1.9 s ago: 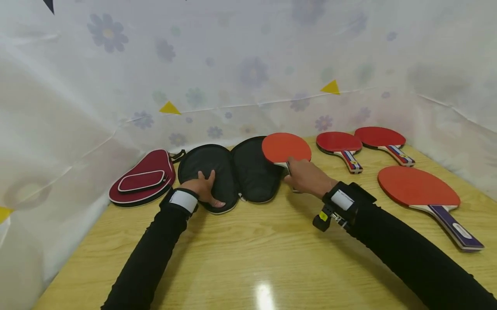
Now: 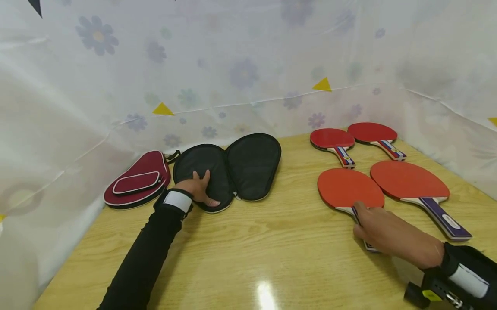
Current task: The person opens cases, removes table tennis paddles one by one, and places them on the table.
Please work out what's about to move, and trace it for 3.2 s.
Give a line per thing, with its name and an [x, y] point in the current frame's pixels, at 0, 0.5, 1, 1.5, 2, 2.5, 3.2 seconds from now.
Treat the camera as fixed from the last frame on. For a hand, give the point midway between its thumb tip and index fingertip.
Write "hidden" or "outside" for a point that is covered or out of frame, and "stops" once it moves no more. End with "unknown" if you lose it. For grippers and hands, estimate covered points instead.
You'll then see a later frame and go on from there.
right hand: [358, 224] [349, 206] [288, 160] [250, 158] [249, 182] stops

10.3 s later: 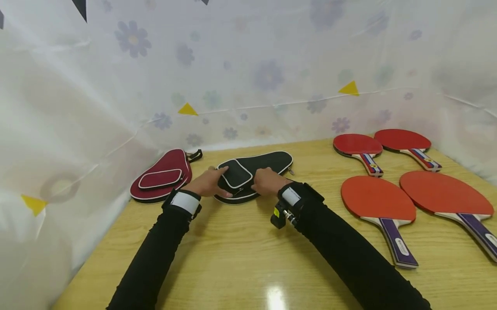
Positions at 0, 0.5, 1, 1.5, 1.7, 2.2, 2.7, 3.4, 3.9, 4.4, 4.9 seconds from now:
left hand: [232, 181] [240, 183] [238, 183] [239, 184] [239, 183] [240, 183] [242, 184] [246, 183] [252, 187] [252, 188] [251, 180]
right hand: [259, 189] [266, 187] [269, 185] [253, 185] [246, 188] [250, 186] [254, 184] [259, 183] [256, 185] [255, 186] [254, 179]

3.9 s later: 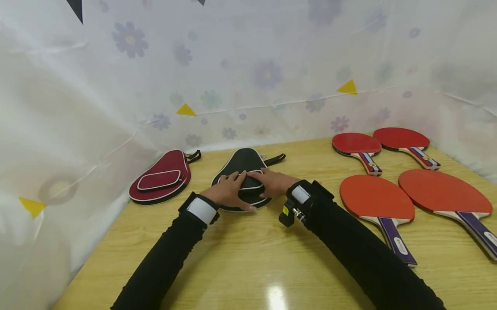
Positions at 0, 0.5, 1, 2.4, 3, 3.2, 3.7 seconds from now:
black paddle case with white piping: [243, 176] [244, 174] [243, 169] [236, 168] [231, 168] [229, 168] [225, 169]
left hand: [251, 188] [251, 188] [250, 180] [253, 173] [246, 174] unknown
right hand: [255, 185] [253, 186] [253, 180] [273, 173] [275, 175] stops

